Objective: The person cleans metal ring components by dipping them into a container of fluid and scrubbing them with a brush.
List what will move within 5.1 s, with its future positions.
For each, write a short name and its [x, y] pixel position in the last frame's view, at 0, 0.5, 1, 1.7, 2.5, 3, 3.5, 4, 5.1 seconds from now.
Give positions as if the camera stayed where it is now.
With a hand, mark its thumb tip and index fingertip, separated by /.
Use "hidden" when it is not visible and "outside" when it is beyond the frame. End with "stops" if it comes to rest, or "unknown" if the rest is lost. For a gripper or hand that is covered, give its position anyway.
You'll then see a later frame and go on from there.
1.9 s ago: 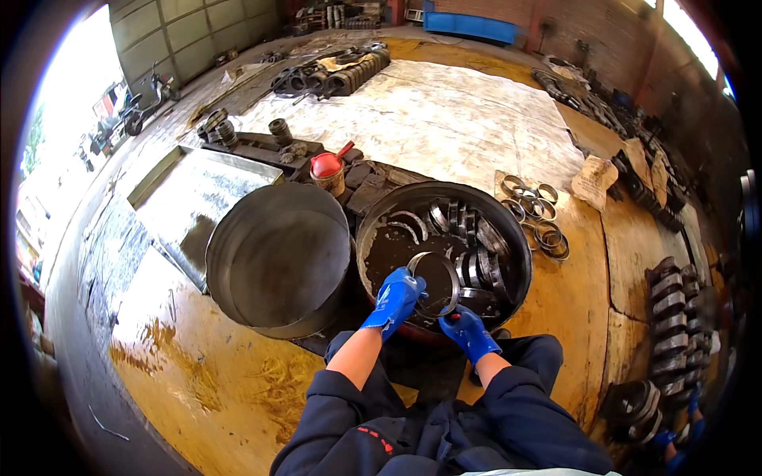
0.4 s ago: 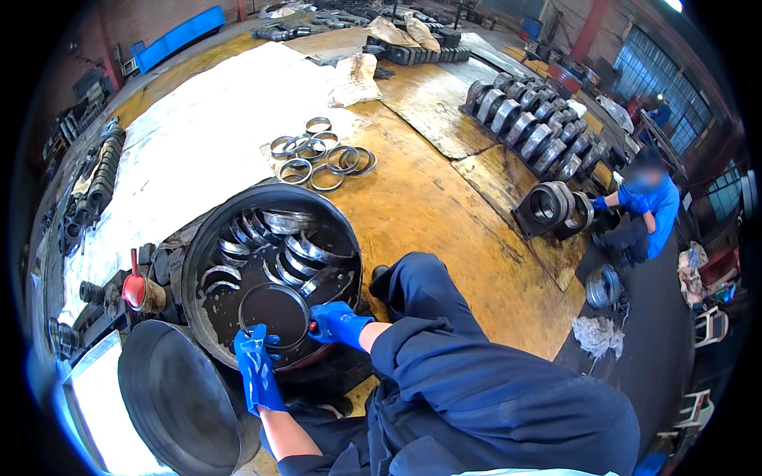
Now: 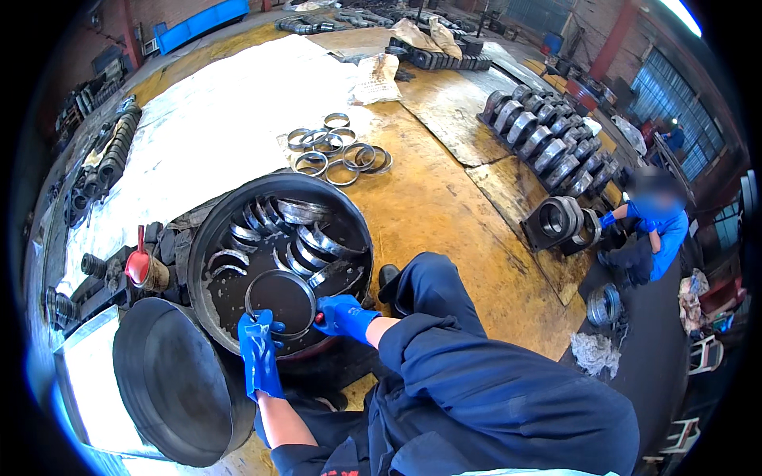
shiny metal ring: [281, 305] [280, 305] [283, 304] [255, 302] [246, 307] stops
left hand: [268, 312]/[265, 314] [268, 312]/[267, 313] [271, 311]/[271, 314] [246, 311]/[248, 313] [242, 314]/[243, 319] stops

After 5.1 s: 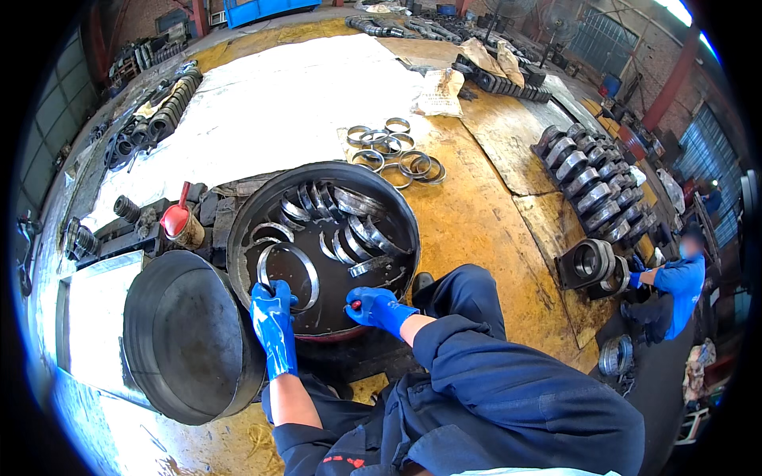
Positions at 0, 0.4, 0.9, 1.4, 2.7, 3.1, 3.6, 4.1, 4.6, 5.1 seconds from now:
shiny metal ring: [287, 278] [288, 277] [289, 278] [290, 277] [294, 279] [332, 127] [419, 143] hidden hidden hidden
brush with red-tipped handle: [357, 305] [358, 303] [357, 305] hidden [349, 310] [339, 316] [336, 317] [332, 296] [329, 316] [331, 326]
left hand: [282, 283]/[281, 291] [283, 283]/[282, 291] [284, 284]/[283, 289] [285, 283]/[283, 289] [286, 287]/[283, 290] [312, 135]/[312, 138] [338, 223]/[339, 224] [304, 312]/[301, 308] [283, 288]/[267, 276] [271, 254]/[260, 235]

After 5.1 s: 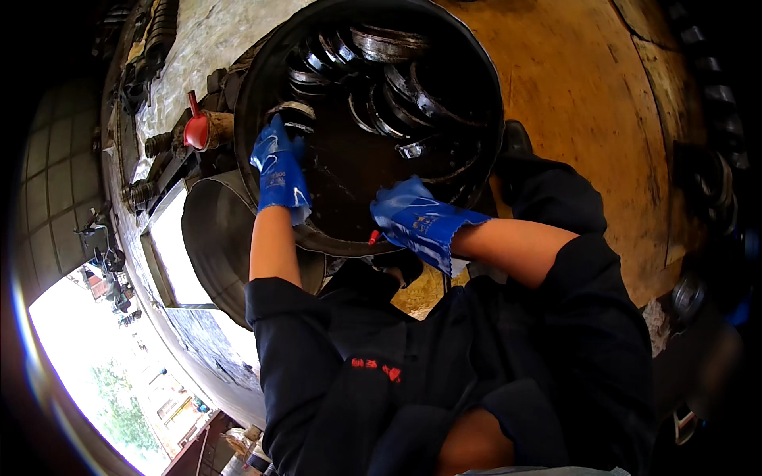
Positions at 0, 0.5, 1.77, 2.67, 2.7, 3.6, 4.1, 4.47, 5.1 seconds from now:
shiny metal ring: [294, 129] [291, 131] [330, 182] [342, 190] [338, 197] [365, 164] [370, 161] [359, 174] [358, 167]
brush with red-tipped handle: [377, 233] [374, 238] [363, 147] [372, 154] [365, 161] [391, 146] [372, 136] [346, 154] [345, 137]
left hand: [298, 136]/[279, 116] [287, 126]/[279, 119] [324, 192]/[315, 194] [339, 206]/[327, 203] [333, 213]/[325, 213] [367, 180]/[355, 176] [364, 165]/[350, 160] [331, 172]/[349, 163] [339, 170]/[351, 164]
right hand: [398, 229]/[393, 217] [395, 236]/[388, 219] [354, 168]/[362, 168] [361, 157]/[366, 164] [354, 173]/[356, 180] [387, 155]/[384, 150] [361, 145]/[361, 138] [340, 165]/[342, 161] [335, 156]/[343, 151]

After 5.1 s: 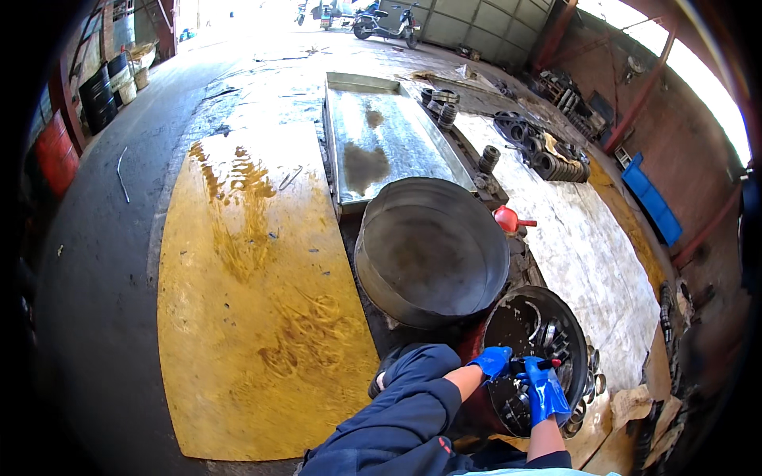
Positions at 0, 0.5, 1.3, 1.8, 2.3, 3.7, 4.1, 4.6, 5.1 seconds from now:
shiny metal ring: [516, 370] [519, 369] [524, 368] [516, 377] [501, 367] [486, 360] [490, 362] [490, 350] [507, 343]
brush with red-tipped handle: [538, 365] [541, 362] [542, 362] [538, 367] [532, 364] [511, 378] [513, 378] [502, 385] [515, 375]
left hand: [510, 357]/[508, 363] [514, 362]/[510, 364] [516, 366]/[512, 362] [511, 366]/[508, 369] [498, 376]/[499, 363] [497, 339]/[497, 342] [490, 355]/[497, 349] [497, 350]/[491, 337] [505, 331]/[494, 327]
right hand: [528, 359]/[522, 361] [531, 359]/[526, 364] [537, 361]/[532, 366] [533, 362]/[528, 365] [532, 358]/[522, 368] [507, 376]/[506, 375] [509, 375]/[514, 367] [498, 388]/[494, 389] [513, 379]/[510, 375]

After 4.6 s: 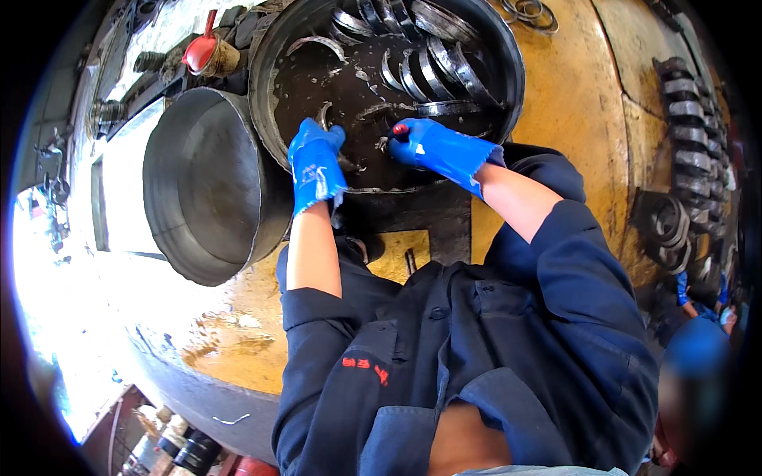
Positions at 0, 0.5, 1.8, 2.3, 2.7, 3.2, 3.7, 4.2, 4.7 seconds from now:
shiny metal ring: [335, 136] [324, 121] [341, 121] [361, 115] [342, 127] [356, 128] [350, 122] [350, 109] [345, 128]
brush with red-tipped handle: [395, 132] [374, 131] [369, 119] [392, 120] [366, 125] [374, 128] [375, 124] [375, 121] [362, 138]
left hand: [336, 128]/[318, 127] [296, 132]/[291, 143] [319, 114]/[309, 125] [334, 115]/[323, 120] [332, 121]/[322, 125] [327, 126]/[316, 130] [331, 123]/[317, 128] [327, 118]/[315, 122] [329, 127]/[318, 134]
right hand: [396, 143]/[397, 144] [377, 142]/[372, 137] [366, 117]/[353, 97] [382, 124]/[389, 131] [375, 140]/[362, 133] [364, 131]/[349, 114] [373, 123]/[378, 122] [368, 128]/[369, 127] [352, 129]/[336, 108]

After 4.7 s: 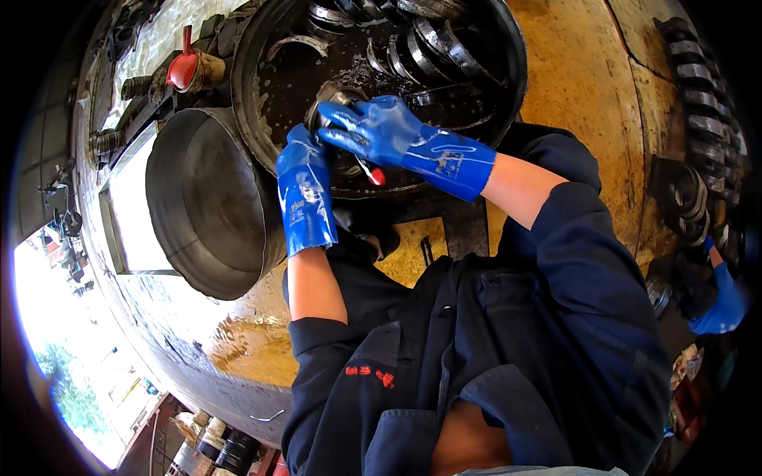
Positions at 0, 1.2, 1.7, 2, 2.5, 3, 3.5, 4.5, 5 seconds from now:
shiny metal ring: [338, 129] [328, 111] [298, 97] [316, 89] [344, 135] [312, 132] [316, 128] [329, 128] [329, 129]
brush with red-tipped handle: [356, 138] [372, 100] [392, 88] [383, 89] [368, 120] [352, 98] [360, 127] [357, 120] [353, 103]
left hand: [320, 132]/[310, 138] [314, 120]/[301, 121] [282, 118]/[283, 119] [300, 115]/[306, 110] [327, 137]/[316, 117] [300, 118]/[293, 116] [312, 115]/[302, 111] [324, 115]/[314, 111] [326, 116]/[316, 112]
right hand: [343, 131]/[324, 111] [364, 111]/[363, 103] [367, 94]/[378, 108] [363, 106]/[371, 111] [363, 126]/[359, 115] [346, 110]/[340, 100] [355, 127]/[360, 132] [361, 124]/[343, 104] [345, 116]/[341, 98]

